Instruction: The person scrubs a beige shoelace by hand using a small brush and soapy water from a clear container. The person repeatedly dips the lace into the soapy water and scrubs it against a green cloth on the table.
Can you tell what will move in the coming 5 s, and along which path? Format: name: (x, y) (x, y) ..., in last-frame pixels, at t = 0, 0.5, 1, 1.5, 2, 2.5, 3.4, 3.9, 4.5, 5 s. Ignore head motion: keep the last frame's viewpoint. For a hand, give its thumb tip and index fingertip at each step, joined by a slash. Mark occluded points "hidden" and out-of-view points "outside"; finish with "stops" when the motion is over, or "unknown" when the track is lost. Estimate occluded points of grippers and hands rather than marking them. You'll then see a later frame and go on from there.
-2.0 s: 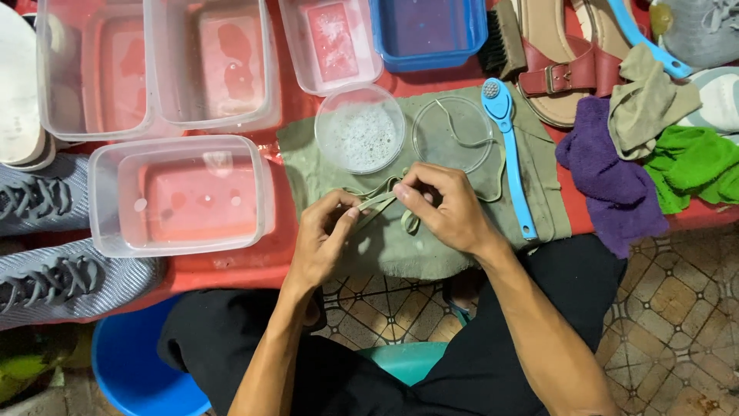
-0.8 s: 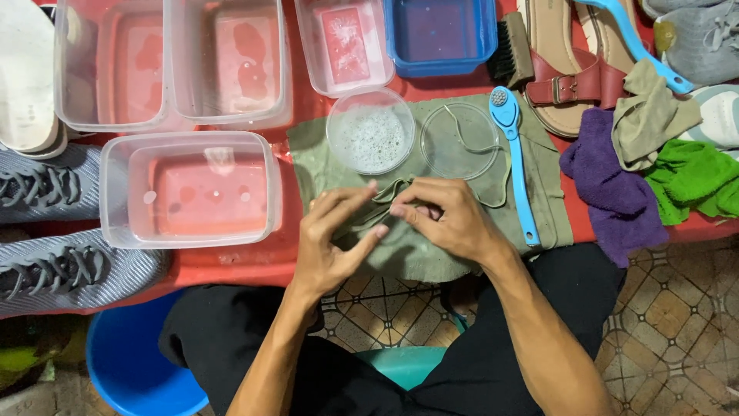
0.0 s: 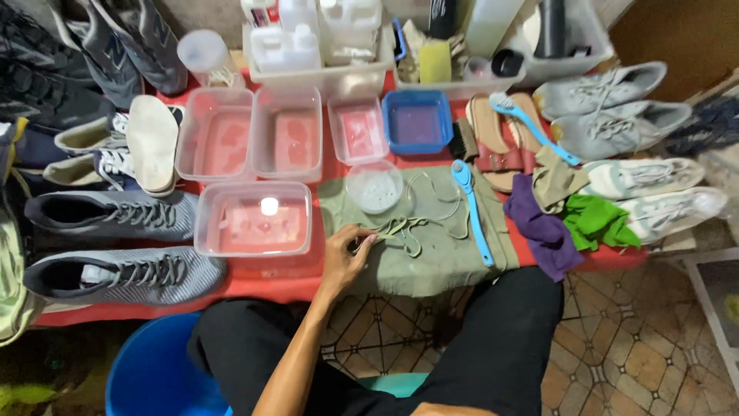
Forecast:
beige shoelace: (402, 229) (401, 233) (400, 232) (399, 233) (399, 233) (398, 233) (399, 234) (396, 247) (415, 200) (406, 219)
left hand: (375, 235)/(376, 234) (374, 241)/(375, 240) (373, 243)/(374, 239) (373, 243)/(375, 239) (373, 244)/(375, 240) (373, 243)/(375, 239) (372, 245)/(376, 242) (371, 255)/(375, 252) (318, 217)/(319, 213) (381, 209)/(381, 204)

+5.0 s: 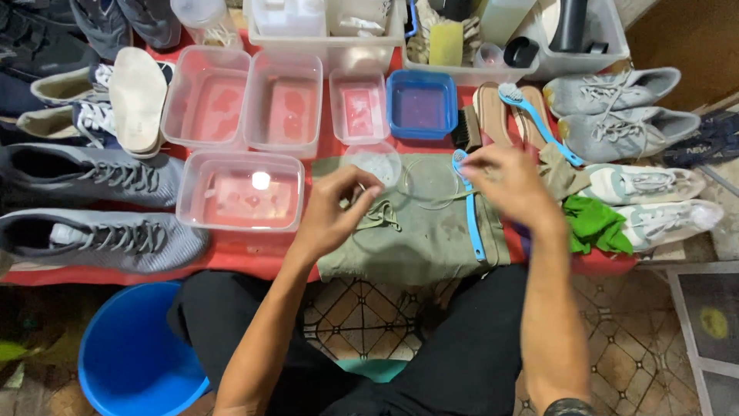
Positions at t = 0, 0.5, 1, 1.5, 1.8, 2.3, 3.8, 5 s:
beige shoelace: (404, 201) (384, 204) (384, 201) (386, 201) (388, 198) (392, 202) (372, 202) (383, 199)
left hand: (379, 188)/(380, 183) (378, 203)/(378, 199) (355, 197)/(369, 192) (366, 209)/(368, 205) (355, 203)/(349, 215) (361, 208)/(347, 200) (373, 207)/(365, 197) (359, 199)/(357, 194)
right hand: (465, 174)/(461, 164) (388, 209)/(389, 212) (403, 191)/(407, 203) (402, 200)/(406, 196) (420, 184)/(424, 188) (416, 184)/(430, 196) (375, 208)/(372, 203) (426, 113)/(427, 110)

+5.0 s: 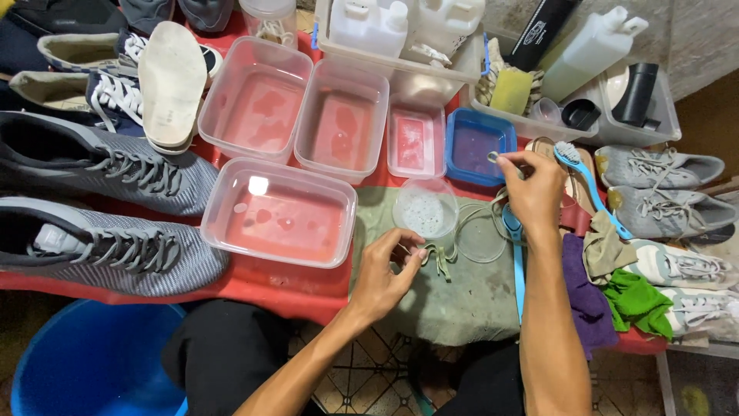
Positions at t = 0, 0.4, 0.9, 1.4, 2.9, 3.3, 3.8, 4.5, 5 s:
beige shoelace: (442, 251) (440, 255) (445, 262) (441, 259) (429, 254) (428, 259) (431, 262) (433, 255) (435, 254)
left hand: (423, 251)/(422, 244) (436, 262)/(433, 249) (438, 271)/(441, 268) (433, 266)/(435, 276) (421, 264)/(427, 273) (420, 264)/(425, 274) (423, 260)/(425, 272) (421, 267)/(424, 279) (423, 267)/(426, 276)
right hand: (498, 163)/(500, 159) (449, 251)/(442, 247) (452, 262)/(438, 268) (445, 263)/(440, 270) (432, 261)/(425, 264) (430, 262)/(424, 266) (437, 262)/(436, 265) (429, 267)/(430, 279) (429, 265)/(434, 279)

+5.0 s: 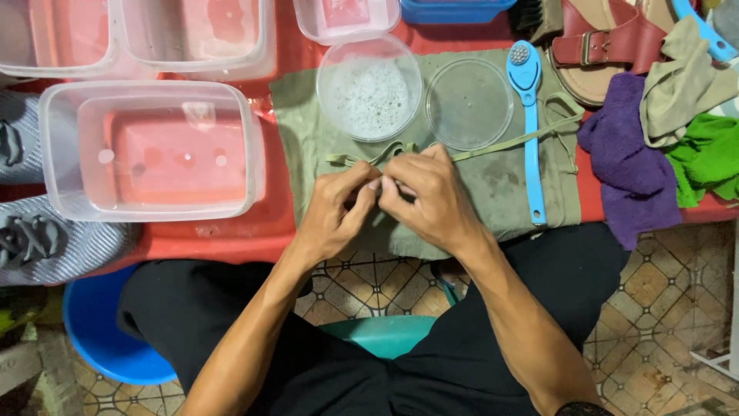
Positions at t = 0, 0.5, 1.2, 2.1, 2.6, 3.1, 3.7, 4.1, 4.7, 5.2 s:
left hand: (374, 181)/(384, 190) (374, 182)/(385, 191) (372, 182)/(382, 192) (377, 179)/(385, 194) (378, 183)/(387, 192) (378, 184)/(387, 193) (379, 186)/(388, 195) (379, 183)/(388, 194) (383, 188)/(390, 178) (372, 170)/(379, 176)
right hand: (376, 179)/(392, 194) (379, 185)/(393, 198) (381, 181)/(395, 199) (393, 175)/(398, 190) (385, 181)/(389, 190) (385, 189)/(384, 200) (387, 185)/(388, 194) (387, 183)/(393, 197) (404, 161)/(397, 173) (394, 163)/(387, 173)

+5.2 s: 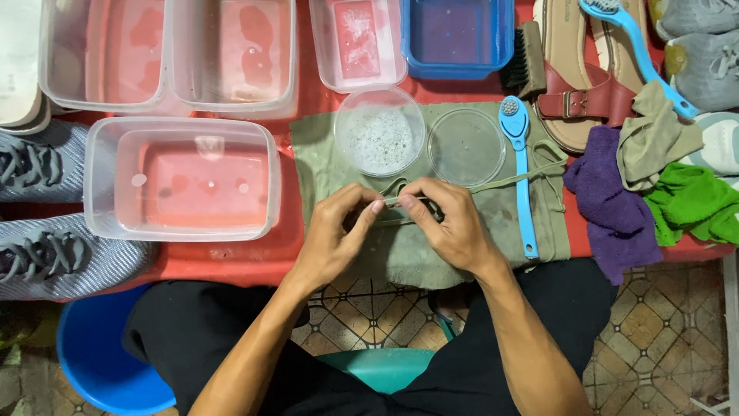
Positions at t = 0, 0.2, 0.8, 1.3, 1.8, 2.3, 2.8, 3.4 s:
beige shoelace: (391, 199) (392, 201) (392, 200) (414, 207) (407, 202) (397, 213) (397, 217) (386, 213)
left hand: (381, 201)/(387, 206) (380, 206)/(390, 214) (376, 208)/(382, 201) (367, 218)/(369, 216) (381, 221)/(376, 200) (381, 218)/(383, 221) (383, 218)/(387, 211) (397, 241)/(379, 213)
right hand: (401, 195)/(394, 204) (404, 196)/(399, 203) (406, 201)/(401, 199) (478, 182)/(474, 215) (434, 205)/(424, 210) (409, 215)/(402, 217) stops

